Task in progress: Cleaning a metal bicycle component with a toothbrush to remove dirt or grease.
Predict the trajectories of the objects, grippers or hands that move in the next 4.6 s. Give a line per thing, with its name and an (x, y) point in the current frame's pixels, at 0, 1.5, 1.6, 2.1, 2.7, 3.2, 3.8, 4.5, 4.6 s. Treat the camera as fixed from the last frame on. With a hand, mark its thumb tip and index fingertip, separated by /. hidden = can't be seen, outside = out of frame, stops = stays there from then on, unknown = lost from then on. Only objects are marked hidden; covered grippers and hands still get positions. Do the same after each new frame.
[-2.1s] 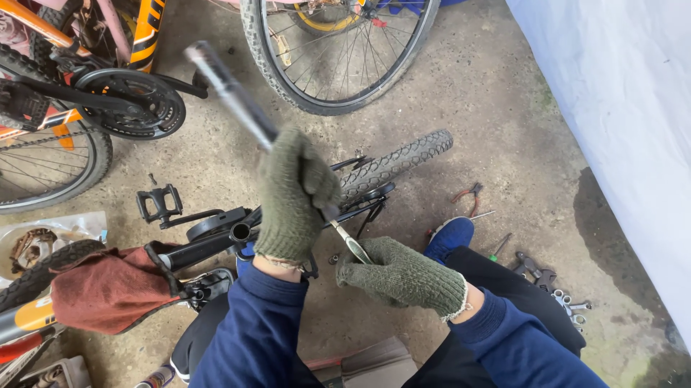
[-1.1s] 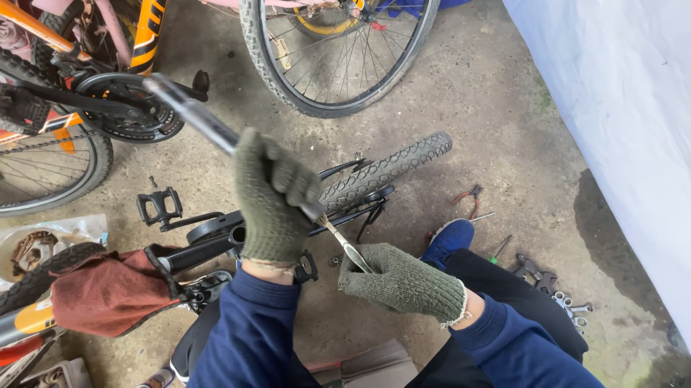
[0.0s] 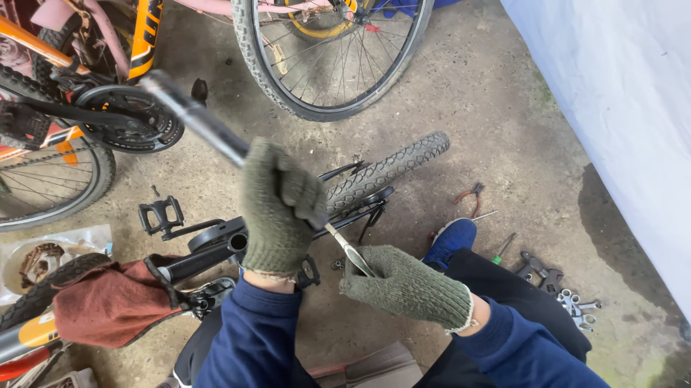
dark metal seat post: (238, 152) (283, 154) (281, 148) (257, 144) (263, 156) (263, 156) (255, 149) (304, 153) (301, 152)
white and green toothbrush: (353, 254) (363, 215) (360, 217) (362, 216) (362, 217) (364, 215) (367, 213) (370, 206) (357, 221)
left hand: (267, 148)/(279, 172) (285, 142)/(290, 140) (285, 141)/(289, 139) (266, 130)/(274, 136) (264, 143)/(289, 171) (258, 144)/(290, 168) (263, 129)/(279, 157) (276, 146)/(320, 134) (277, 149)/(322, 137)
right hand: (344, 288)/(353, 291) (363, 239)/(359, 204) (363, 237)/(359, 209) (376, 225)/(369, 207) (372, 226)/(366, 209) (378, 226)/(371, 209) (391, 227)/(378, 201) (370, 224)/(366, 206) (356, 241)/(352, 224)

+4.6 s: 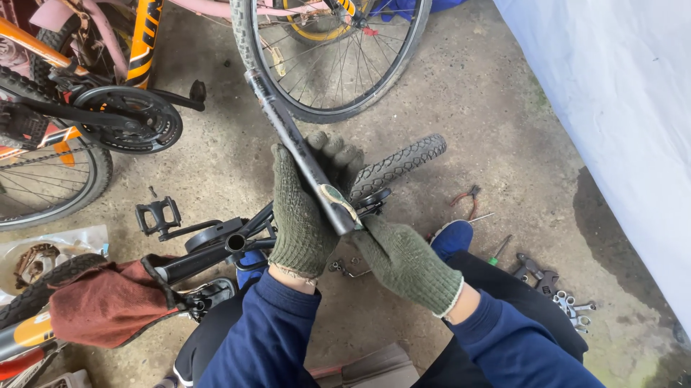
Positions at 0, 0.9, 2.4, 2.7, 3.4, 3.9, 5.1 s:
dark metal seat post: (300, 152) (290, 144) (330, 171) (345, 188) (368, 203) (355, 196) (351, 191)
white and green toothbrush: (356, 221) (354, 220) (370, 224) (396, 184) (426, 163) (418, 183) (423, 148)
left hand: (276, 149)/(321, 137) (267, 141)/(312, 138) (305, 166)/(336, 167) (308, 169)/(363, 188) (356, 176)/(379, 212) (380, 197)/(372, 183) (359, 191)/(362, 170)
right hand: (355, 241)/(351, 224) (359, 233)/(355, 224) (383, 230)/(376, 215) (395, 204)/(392, 186) (416, 183)/(414, 167) (420, 191)/(419, 174) (423, 168)/(419, 159)

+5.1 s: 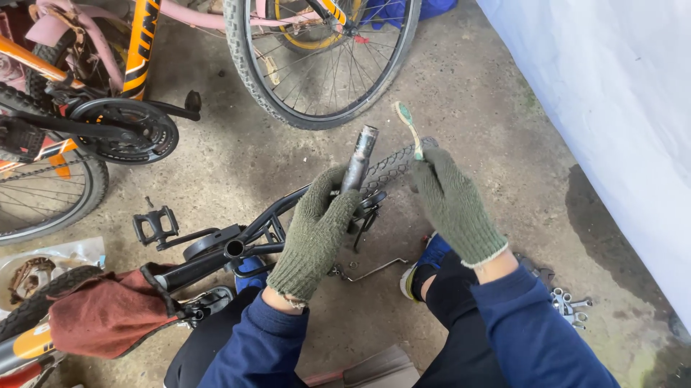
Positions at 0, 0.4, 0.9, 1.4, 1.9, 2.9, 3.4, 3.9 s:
dark metal seat post: (348, 194) (343, 193) (349, 207) (359, 225) (324, 195) (260, 189) (270, 196) (258, 193)
white and green toothbrush: (418, 151) (367, 197) (397, 172) (388, 185) (347, 218) (316, 247) (311, 227) (306, 263)
left hand: (356, 193)/(358, 173) (333, 164)/(340, 150) (346, 180)/(356, 163) (361, 201)/(380, 192) (284, 150)/(313, 144) (228, 148)/(255, 131) (218, 159)/(243, 141) (212, 160)/(236, 141)
right hand: (418, 170)/(414, 161) (375, 215)/(371, 194) (394, 191)/(394, 176) (389, 198)/(386, 175) (348, 236)/(346, 222) (329, 275)/(310, 253) (316, 266)/(299, 250) (315, 294)/(301, 272)

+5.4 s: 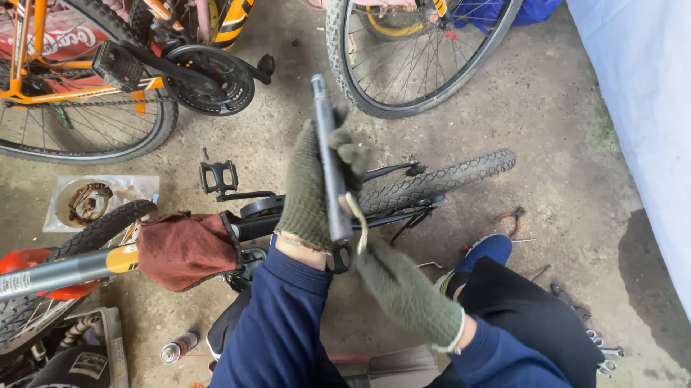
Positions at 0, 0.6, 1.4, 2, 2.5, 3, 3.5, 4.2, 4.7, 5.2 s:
dark metal seat post: (329, 158) (274, 157) (314, 153) (275, 153) (293, 154) (281, 146) (263, 150) (278, 144) (268, 151) (258, 147)
white and green toothbrush: (363, 240) (358, 247) (374, 233) (364, 239) (361, 236) (356, 252) (357, 263) (372, 264) (370, 263) (372, 238)
left hand: (282, 143)/(302, 128) (236, 128)/(258, 114) (296, 119)/(307, 112) (239, 125)/(267, 118) (266, 119)/(292, 117) (258, 117)/(286, 115) (223, 124)/(263, 118) (245, 115)/(285, 114) (228, 121)/(265, 116) (223, 123)/(260, 114)
right hand: (362, 273)/(351, 258) (372, 283)/(357, 262) (383, 264)/(363, 241) (380, 270)/(362, 250) (373, 272)/(359, 249) (373, 287)/(353, 266) (370, 291)/(364, 284) (382, 273)/(403, 306) (384, 291)/(393, 299) (384, 264)/(375, 250)

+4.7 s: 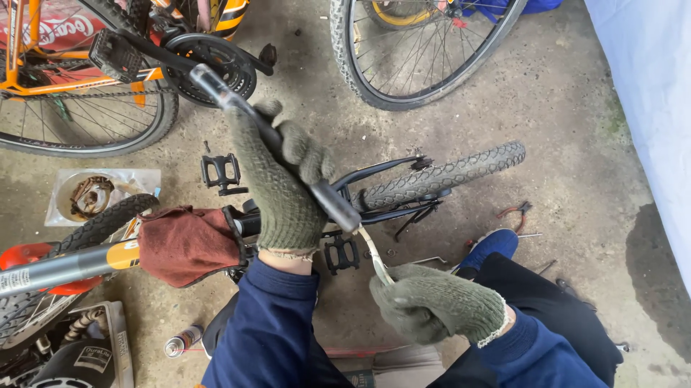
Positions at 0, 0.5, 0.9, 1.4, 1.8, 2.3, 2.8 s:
dark metal seat post: (276, 148) (266, 143) (267, 142) (287, 149) (289, 149) (290, 142) (316, 148)
white and green toothbrush: (378, 263) (379, 237) (380, 243) (388, 245) (387, 248) (387, 244) (424, 193)
left hand: (237, 116)/(274, 111) (231, 119)/(268, 109) (223, 116)/(266, 106) (244, 116)/(285, 112) (247, 116)/(285, 112) (246, 112)/(290, 110) (277, 100)/(309, 91)
right hand: (391, 291)/(400, 300) (392, 263)/(382, 249) (401, 263)/(386, 272) (408, 256)/(400, 276) (410, 259)/(400, 274) (404, 255)/(395, 277) (432, 234)/(423, 213)

